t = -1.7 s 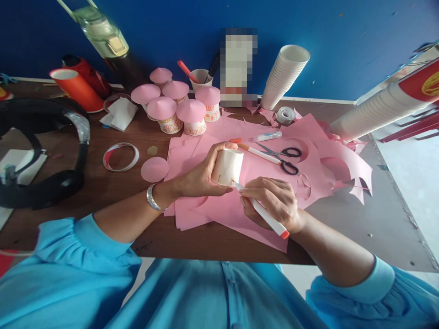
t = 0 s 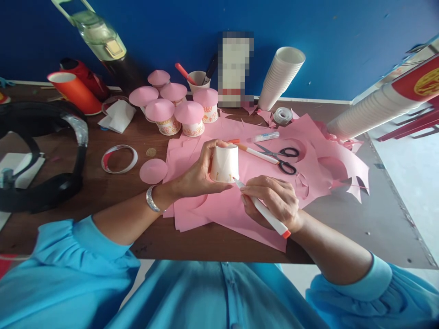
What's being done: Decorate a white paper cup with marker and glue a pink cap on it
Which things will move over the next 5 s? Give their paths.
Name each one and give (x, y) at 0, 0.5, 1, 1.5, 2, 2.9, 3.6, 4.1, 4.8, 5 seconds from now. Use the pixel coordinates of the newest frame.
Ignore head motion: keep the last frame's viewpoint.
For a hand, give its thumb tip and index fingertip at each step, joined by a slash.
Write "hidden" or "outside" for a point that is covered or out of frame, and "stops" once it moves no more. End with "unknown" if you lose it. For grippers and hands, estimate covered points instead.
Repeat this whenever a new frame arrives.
left hand: (234, 190)/(226, 147) (233, 192)/(228, 149) (237, 193)/(233, 152) stops

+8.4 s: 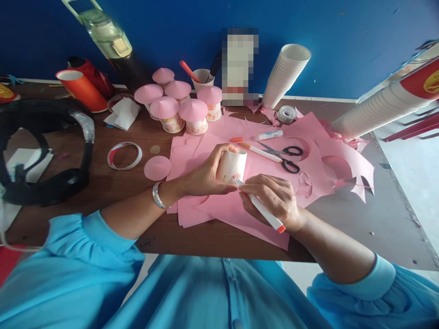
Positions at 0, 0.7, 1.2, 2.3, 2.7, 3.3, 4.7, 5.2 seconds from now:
white paper cup: (232, 168) (231, 168) (231, 168) (230, 166) (230, 166) (229, 164) (231, 165) (231, 158)
white marker with orange end: (263, 210) (264, 210) (262, 211) (263, 209) (270, 215) (266, 212) (264, 211) (278, 187)
left hand: (240, 194)/(237, 153) (241, 193)/(237, 151) (241, 193)/(238, 152) (241, 191)/(236, 151) (240, 191)/(236, 150) (240, 190)/(235, 150) (240, 191)/(235, 150) (237, 188)/(234, 140)
right hand: (243, 189)/(240, 193) (245, 187)/(242, 194) (245, 189)/(242, 194) (245, 187)/(243, 193) (248, 192)/(244, 195) (246, 189)/(243, 194) (245, 190)/(242, 194) (259, 179)/(258, 165)

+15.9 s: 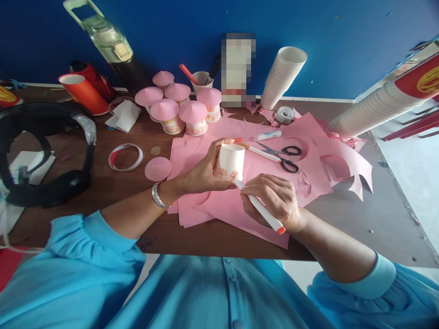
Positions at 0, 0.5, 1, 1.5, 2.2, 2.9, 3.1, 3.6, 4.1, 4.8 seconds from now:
white marker with orange end: (261, 210) (273, 204) (268, 195) (271, 204) (265, 207) (261, 206) (261, 205) stops
left hand: (240, 191)/(237, 142) (238, 186)/(233, 138) (236, 181)/(233, 130) (238, 185)/(236, 134) stops
right hand: (244, 189)/(241, 196) (254, 183)/(251, 184) (250, 182)/(249, 176) (249, 187)/(248, 187) (246, 189)/(243, 192) (244, 189)/(240, 192) (244, 188)/(240, 191) stops

